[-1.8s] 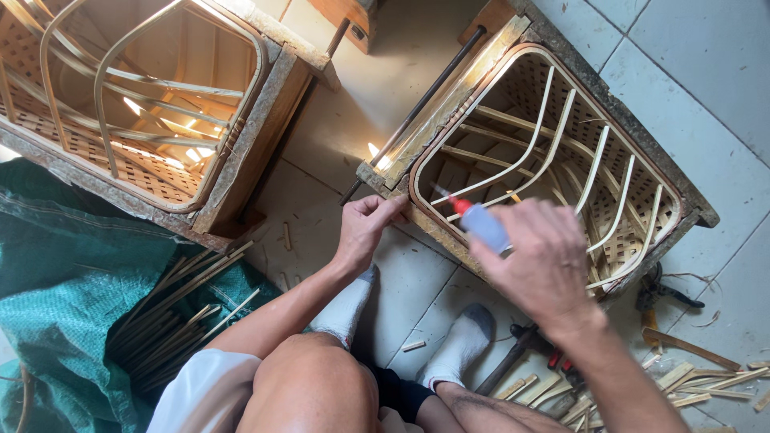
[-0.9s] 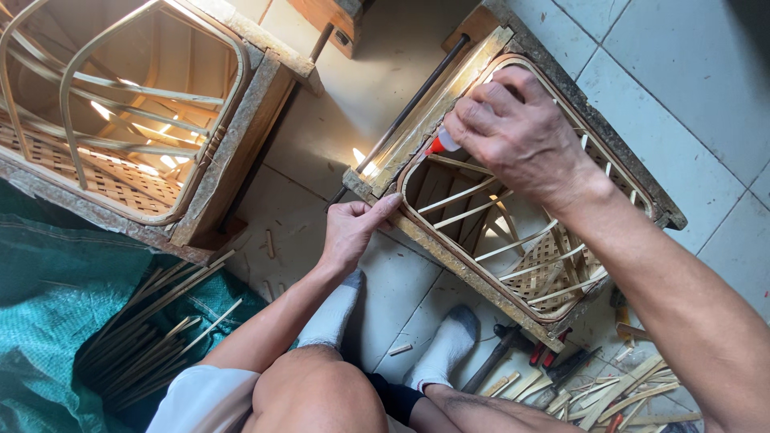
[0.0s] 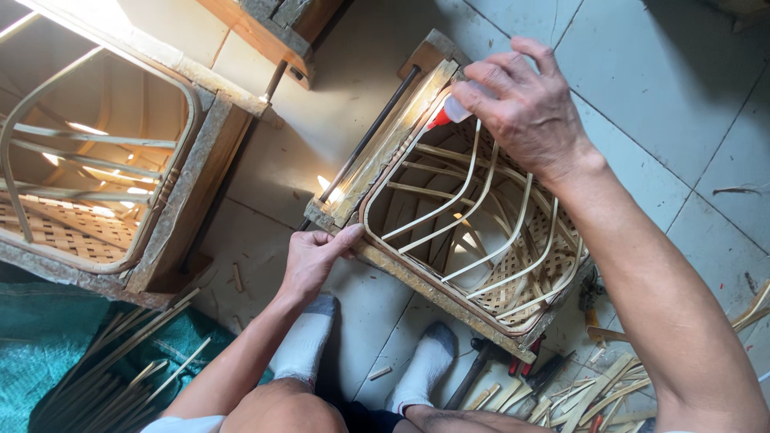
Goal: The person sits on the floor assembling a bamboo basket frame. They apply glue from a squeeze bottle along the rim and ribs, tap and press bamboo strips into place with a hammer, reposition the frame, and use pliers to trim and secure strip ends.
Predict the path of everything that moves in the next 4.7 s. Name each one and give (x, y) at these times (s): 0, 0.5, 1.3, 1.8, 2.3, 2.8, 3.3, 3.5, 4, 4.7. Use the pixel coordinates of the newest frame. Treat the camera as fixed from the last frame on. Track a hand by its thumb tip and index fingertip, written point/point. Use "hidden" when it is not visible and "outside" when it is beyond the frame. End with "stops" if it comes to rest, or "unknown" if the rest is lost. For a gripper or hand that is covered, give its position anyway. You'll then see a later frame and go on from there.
glue bottle with red nozzle: (461, 107) (569, 71) (554, 321) (576, 241) (595, 217) (567, 273) (475, 196) (464, 169) (463, 148) (520, 73)
bamboo basket in wooden mold with five cross ribs: (472, 210) (475, 208) (490, 188) (483, 191) (485, 189) (500, 188) (504, 187) (503, 186) (499, 189) (495, 188)
left hand: (355, 231)/(350, 253) (349, 219)/(344, 247) (423, 166)/(419, 130) (375, 257)/(362, 216) (373, 256)/(360, 217) (383, 249)/(374, 215) stops
right hand: (483, 87)/(466, 90) (556, 91)/(576, 61) (553, 324)/(551, 311) (589, 238)/(561, 233) (610, 207)/(580, 213) (567, 274)/(561, 259) (478, 194)/(475, 176) (468, 165)/(464, 150) (472, 135)/(466, 126) (533, 64)/(529, 63)

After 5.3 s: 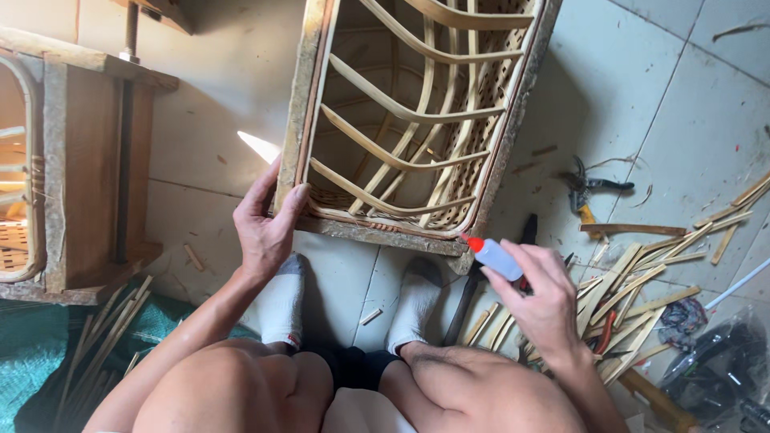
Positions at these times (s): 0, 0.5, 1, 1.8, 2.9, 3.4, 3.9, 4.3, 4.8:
glue bottle with red nozzle: (497, 259) (469, 258) (469, 263) (417, 244) (474, 253) (481, 212) (351, 109) (343, 95) (567, 206)
bamboo basket in wooden mold with five cross ribs: (415, 102) (414, 109) (409, 110) (407, 96) (418, 107) (419, 97) (410, 79) (417, 85) (416, 112)
right hand: (489, 270)/(507, 241) (470, 273)/(478, 244) (466, 274)/(472, 248) (411, 259)/(414, 230) (485, 254)/(473, 259) (474, 230)/(491, 199) (357, 103)/(338, 86) (352, 85)/(338, 66) (561, 197)/(579, 185)

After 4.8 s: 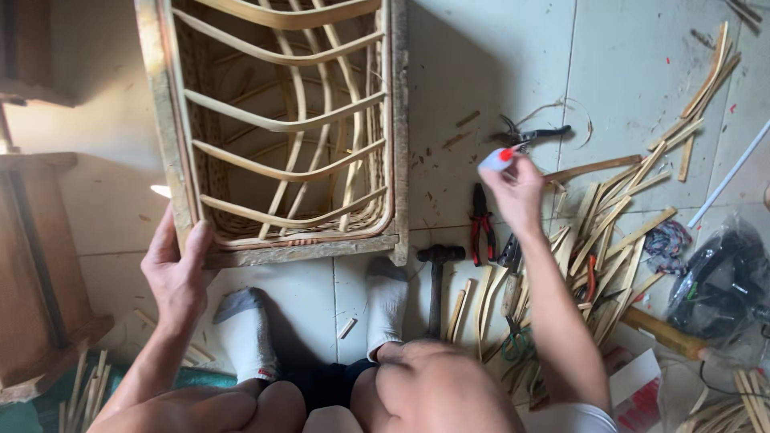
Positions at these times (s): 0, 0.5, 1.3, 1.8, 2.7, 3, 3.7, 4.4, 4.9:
glue bottle with red nozzle: (496, 162) (461, 159) stops
dark ball-peen hammer: (438, 277) (438, 277) (293, 195) (198, 174) (214, 229) (262, 270) (213, 144) (417, 259) (417, 259)
bamboo basket in wooden mold with five cross ribs: (283, 114) (287, 114) (256, 87) (256, 86) (271, 95) (271, 95) (291, 100) (269, 80) (269, 80)
bamboo basket in wooden mold with thin arched ribs: (30, 271) (30, 271) (30, 271) (30, 271) (30, 271) (30, 271) (30, 271) (30, 271) outside
left hand: (203, 226)/(180, 196) (211, 220)/(198, 194) (258, 250)/(188, 197) (243, 251)/(193, 198) (240, 276)/(193, 223) (198, 288)/(176, 251) (264, 257)/(248, 222) (41, 317)/outside outside
right hand: (479, 156)/(493, 139) (434, 248)/(461, 238) (327, 224)/(315, 194) (243, 188)/(219, 154) (247, 233)/(228, 199) (304, 284)/(281, 249) (261, 174)/(251, 143) (424, 214)/(418, 218) unknown

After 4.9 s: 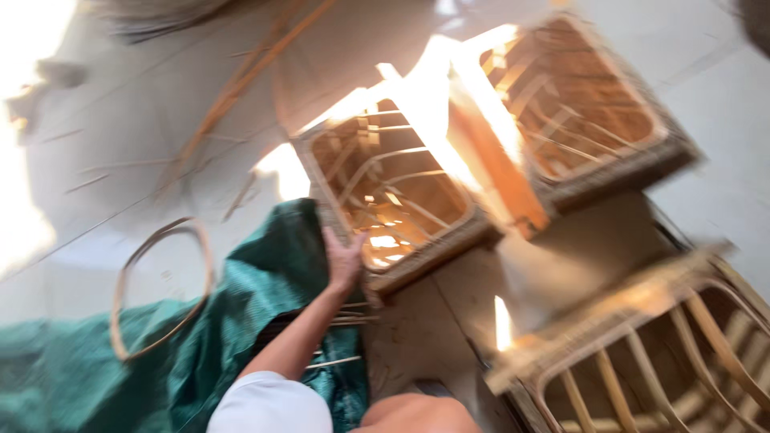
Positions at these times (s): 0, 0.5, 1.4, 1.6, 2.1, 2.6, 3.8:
bamboo basket in wooden mold with five cross ribs: (650, 361) (650, 361) (662, 413) (654, 412) (574, 333) (590, 334) (428, 226)
bamboo basket in wooden mold with thin arched ribs: (387, 183) (387, 179) (502, 150) (534, 137) (549, 135) stops
left hand: (371, 213)/(322, 203) (364, 223)/(330, 191) (458, 160)/(438, 150) (511, 121)/(499, 128) (494, 172)/(468, 190) (468, 297)/(465, 322) (476, 368)/(487, 328)

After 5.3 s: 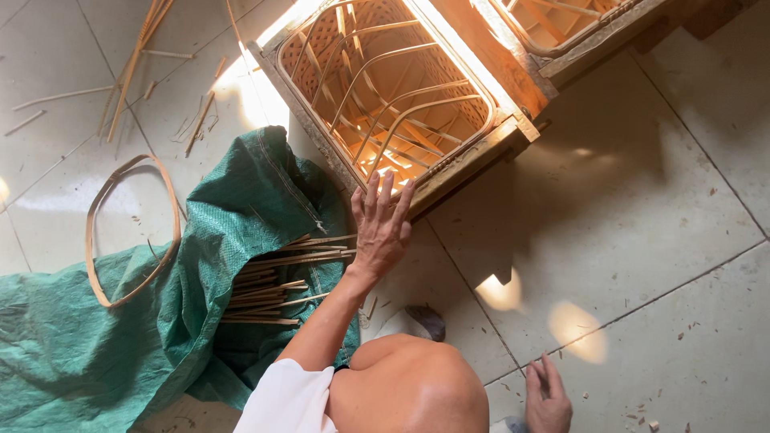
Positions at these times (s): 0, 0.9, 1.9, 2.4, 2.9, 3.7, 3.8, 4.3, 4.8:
dark ball-peen hammer: outside outside outside outside outside outside outside outside (518, 377)
bamboo basket in wooden mold with five cross ribs: (387, 96) (367, 119) stops
bamboo basket in wooden mold with four cross ribs: outside outside outside outside (750, 368) (649, 348) (644, 341) (663, 352) (658, 333)
left hand: (401, 218)/(413, 178) (649, 165)/(696, 103) (665, 79)/(689, 26) outside (666, 367)/(677, 345) (482, 359)/(527, 370) (467, 350)/(521, 370) (506, 364)/(537, 354) (484, 283)/(506, 278)
right hand: (530, 357)/(546, 341) (556, 357)/(542, 358) (545, 372)/(545, 378) outside outside outside outside outside (515, 406)/(535, 371)

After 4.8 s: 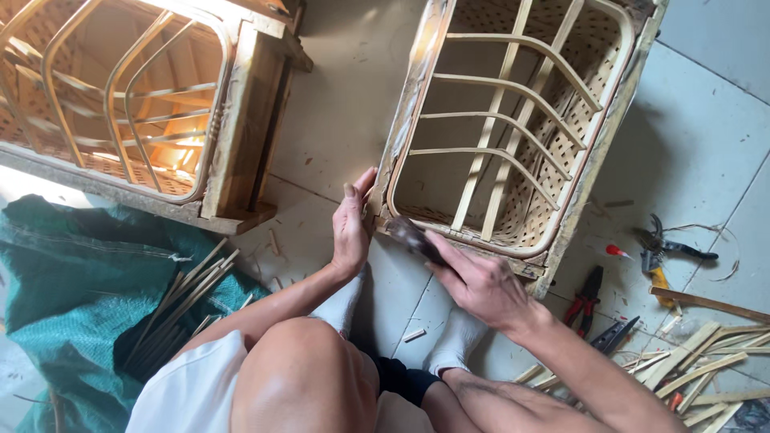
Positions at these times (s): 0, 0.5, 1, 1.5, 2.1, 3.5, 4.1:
dark ball-peen hammer: (421, 244) (439, 122) (449, 48) (428, 141) (413, 183) (691, 9) outside
bamboo basket in wooden mold with four cross ribs: (511, 123) (510, 107) (508, 108) (514, 106) (509, 103) (500, 116) (503, 116)
left hand: (348, 185)/(374, 166) (393, 202)/(379, 170) (394, 194)/(382, 161) (397, 193)/(383, 162) (387, 241)/(374, 169) (380, 235)/(375, 176) (411, 248)/(427, 215)
right hand: (434, 269)/(431, 229) (448, 153)/(446, 111) (455, 73)/(454, 38) (437, 164)/(432, 118) (426, 202)/(419, 162) (679, 33)/(661, 29) outside/(620, 15)

